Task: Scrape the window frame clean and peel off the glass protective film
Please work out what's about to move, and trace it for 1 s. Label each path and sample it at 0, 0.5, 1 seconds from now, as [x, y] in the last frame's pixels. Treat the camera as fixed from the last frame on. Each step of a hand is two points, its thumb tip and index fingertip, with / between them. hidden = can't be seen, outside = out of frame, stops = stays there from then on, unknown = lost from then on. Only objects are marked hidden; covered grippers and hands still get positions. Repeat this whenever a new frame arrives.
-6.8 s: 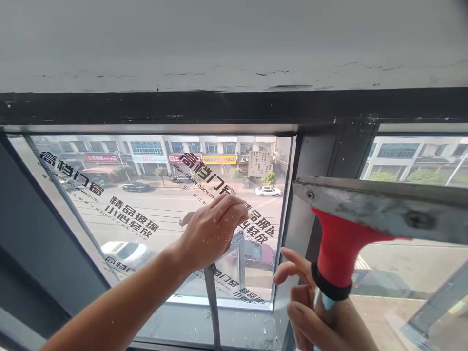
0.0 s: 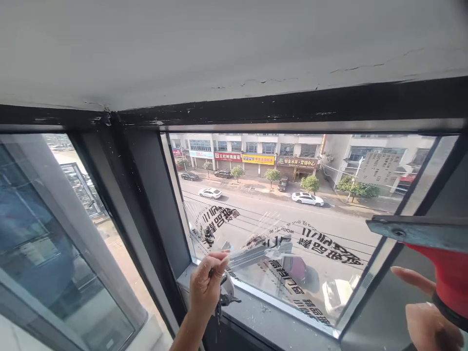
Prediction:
clear printed protective film: [260, 253] [258, 253] [247, 249]
grey strip of tape: [223, 295] [197, 292] [261, 316]
left hand: [224, 265]/[224, 274] [222, 288]/[211, 266] [298, 239]/[303, 230]

